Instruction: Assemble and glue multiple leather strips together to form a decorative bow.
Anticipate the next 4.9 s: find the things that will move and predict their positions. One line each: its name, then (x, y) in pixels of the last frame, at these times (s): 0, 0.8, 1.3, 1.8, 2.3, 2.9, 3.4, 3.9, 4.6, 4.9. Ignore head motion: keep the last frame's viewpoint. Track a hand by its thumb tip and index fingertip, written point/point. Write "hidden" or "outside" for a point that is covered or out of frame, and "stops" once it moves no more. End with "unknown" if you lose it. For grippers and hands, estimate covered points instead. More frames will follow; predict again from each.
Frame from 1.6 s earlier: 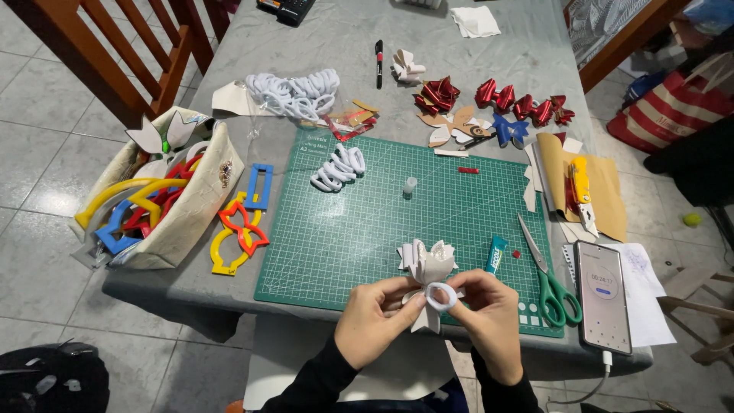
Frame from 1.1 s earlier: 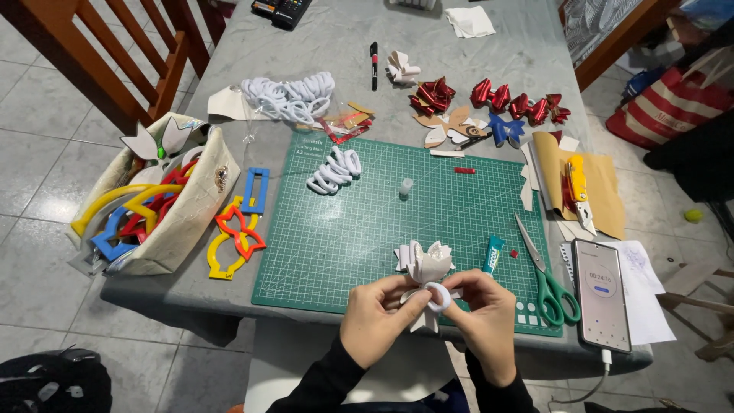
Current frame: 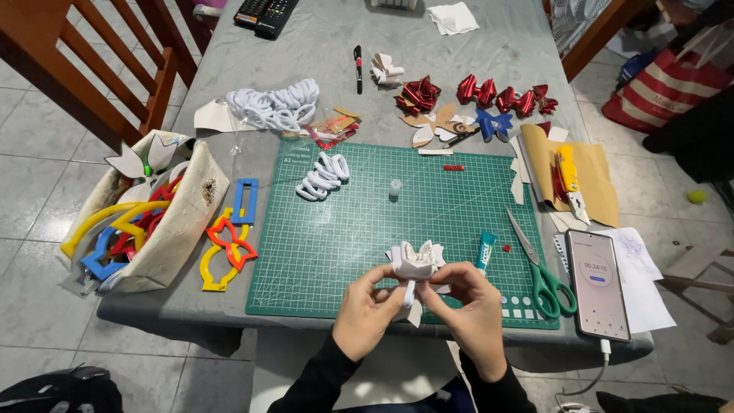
white leather bow with elastic hair tie: (414, 282) (423, 295) (422, 290) (429, 302) (429, 300) (432, 295) (434, 292) (442, 285) (450, 289) (452, 289)
left hand: (410, 290)/(411, 271) (417, 297)/(421, 287) (417, 291)/(417, 277) (420, 300)/(418, 288) (417, 294)/(413, 289) (422, 294)/(416, 284) (425, 293)/(418, 288) (426, 295)/(428, 294) (434, 301)/(432, 294) (434, 304)/(431, 299)
right hand: (420, 288)/(432, 281) (433, 293)/(445, 287) (430, 295)/(426, 282) (427, 300)/(423, 290) (428, 302)/(423, 287) (430, 298)/(424, 284) (428, 294)/(428, 278) (431, 295)/(457, 260) (426, 300)/(459, 269) (426, 301)/(461, 270)

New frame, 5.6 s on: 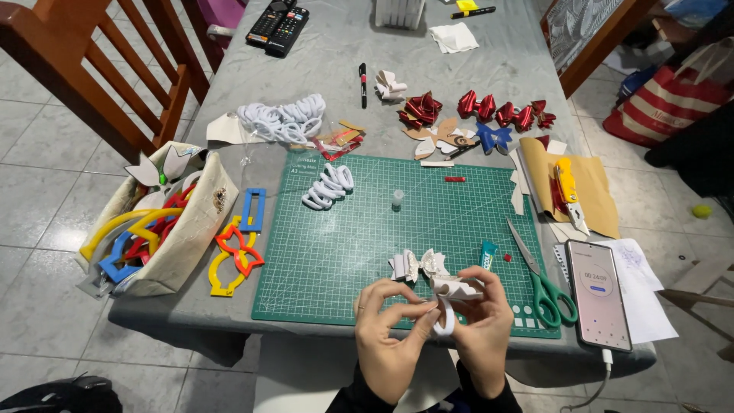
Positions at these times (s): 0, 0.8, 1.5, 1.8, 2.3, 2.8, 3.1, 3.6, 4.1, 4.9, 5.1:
white leather bow with elastic hair tie: (453, 296) (446, 283) (439, 289) (423, 289) (416, 295) (418, 299) (417, 298) (416, 297) (429, 297) (422, 291) (430, 289)
green-handled scissors: (541, 282) (541, 282) (541, 282) (541, 282) (541, 282) (541, 282) (541, 282) (541, 282) (553, 271) (457, 371) (459, 362)
left hand: (436, 309)/(433, 308) (437, 324)/(443, 294) (427, 298)/(425, 294) (414, 297)/(419, 272) (420, 307)/(423, 287) (416, 309)/(421, 294) (417, 308)/(420, 283) (422, 305)/(424, 283) (430, 303)/(435, 283) (427, 297)/(428, 280) (434, 299)/(434, 284)
right hand: (427, 312)/(460, 277) (447, 304)/(472, 278) (438, 298)/(461, 271) (432, 297)/(451, 271) (424, 299)/(443, 272) (426, 297)/(445, 279) (427, 296)/(449, 278) (528, 290)/(535, 277) (559, 309)/(571, 274) (447, 411)/(453, 367) (437, 397)/(453, 370)

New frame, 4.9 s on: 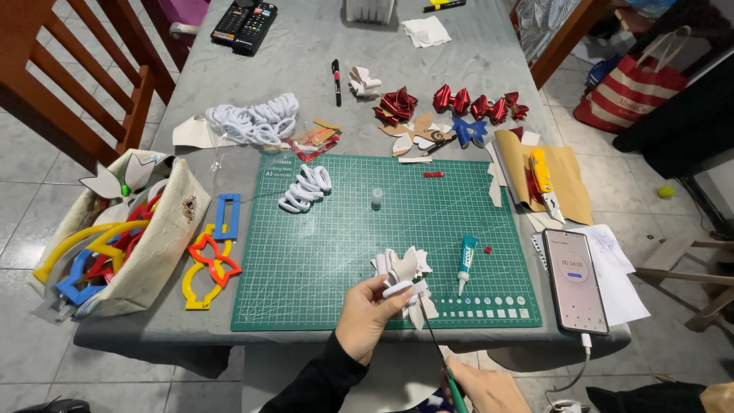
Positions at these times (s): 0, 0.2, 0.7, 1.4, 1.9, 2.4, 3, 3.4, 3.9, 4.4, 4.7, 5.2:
white leather bow with elastic hair tie: (407, 287) (415, 285) (419, 284) (424, 282) (427, 281) (423, 281) (415, 289) (414, 287) (410, 286) (394, 270) (387, 264) (384, 268)
green-handled scissors: (445, 367) (446, 359) (444, 344) (446, 339) (449, 338) (517, 293) (522, 272) stops
left hand: (412, 294)/(413, 275) (420, 294)/(419, 279) (430, 295)/(418, 288) (435, 291)/(425, 286) (437, 290)/(430, 283) (426, 285)/(425, 280) (417, 296)/(420, 279) (420, 301)/(422, 280) (415, 297)/(412, 286) (403, 278)/(402, 265) (399, 272)/(391, 259) (396, 276)/(392, 263)
right hand: (437, 404)/(441, 361) (426, 393)/(442, 364) (424, 374)/(440, 361) (425, 371)/(442, 362) (425, 368)/(445, 362) (484, 306)/(505, 303) (490, 283)/(484, 269) (432, 295)/(434, 288) (424, 294)/(429, 292) (407, 287)/(407, 278) (401, 284)/(397, 267) (398, 277)/(395, 271)

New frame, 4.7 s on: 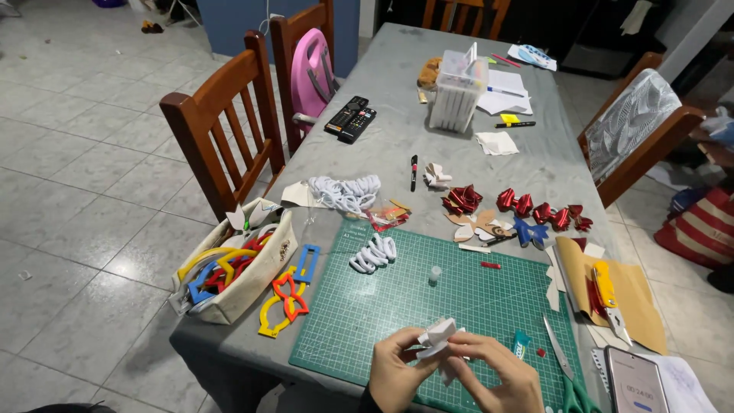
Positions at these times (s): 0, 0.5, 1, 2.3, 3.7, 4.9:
white leather bow with elastic hair tie: (438, 342) (435, 345) (433, 351) (424, 377) outside outside
teal glue tube: (520, 345) (520, 345) (520, 345) (520, 345) (523, 339) (506, 410)
left hand: (448, 353)/(442, 339) (445, 357)/(442, 344) (434, 367)/(433, 359) (437, 386)/(435, 375) outside outside
right hand: (449, 364)/(447, 347) (447, 356)/(446, 350) (443, 366)/(439, 363) (442, 384)/(442, 378) (512, 349)/(526, 330) (542, 394)/(529, 395)

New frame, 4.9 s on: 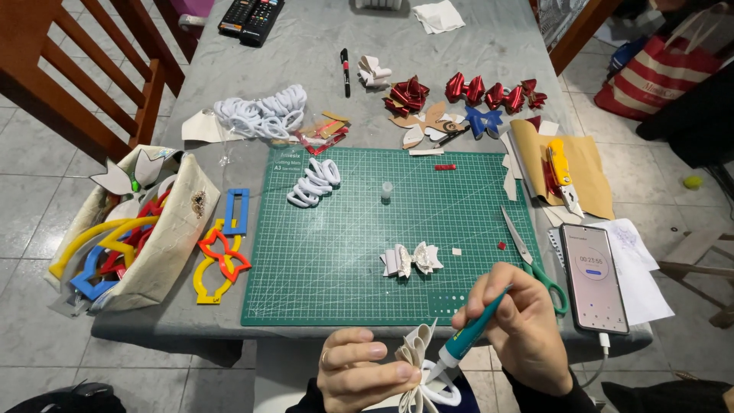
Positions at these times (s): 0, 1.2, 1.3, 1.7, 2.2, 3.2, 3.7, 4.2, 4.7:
white leather bow with elastic hair tie: (420, 372) (428, 374) (428, 375) (429, 375) (429, 375) (397, 346) (391, 326) (387, 319) (390, 317)
teal glue tube: (466, 336) (473, 340) (474, 340) (481, 337) (479, 343) (472, 248) (462, 262) (465, 255) (465, 255)
left hand: (416, 371)/(416, 382) (422, 376)/(424, 386) (422, 377)/(424, 388) (425, 377)/(425, 388) (423, 379)/(424, 387) (403, 341)/(395, 333) (399, 331)/(394, 331) (391, 320)/(396, 310) (394, 318)/(392, 314)
right hand: (503, 303)/(490, 301) (496, 315)/(486, 314) (497, 316)/(487, 315) (511, 308)/(501, 308) (505, 318)/(492, 314) (484, 231)/(479, 216) (455, 235)/(452, 223) (437, 309)/(393, 290) (398, 321)/(401, 273)

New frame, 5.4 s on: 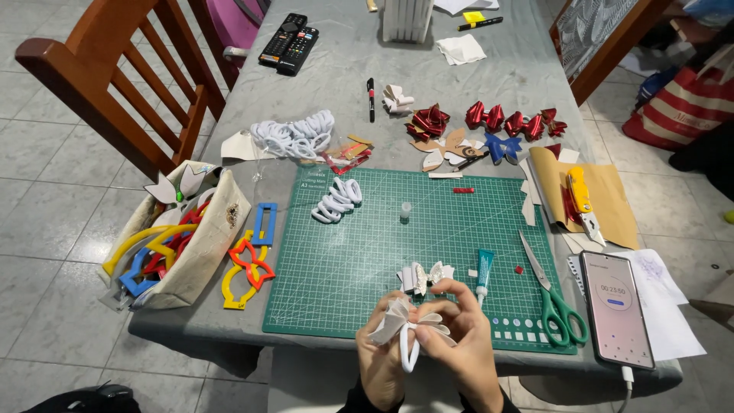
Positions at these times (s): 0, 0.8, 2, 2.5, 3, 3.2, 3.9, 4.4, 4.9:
white leather bow with elastic hair tie: (409, 329) (410, 334) (392, 308) (393, 309) (386, 306) (389, 296) (380, 288) stops
left hand: (413, 329)/(415, 320) (418, 340)/(421, 323) (395, 304)/(408, 299) (399, 306)/(410, 302) (392, 301)/(404, 301) (394, 291)/(405, 288) (381, 287)/(389, 277) (385, 284)/(395, 277) (385, 288)/(389, 273)
right hand: (416, 328)/(432, 291) (413, 341)/(449, 313) unknown

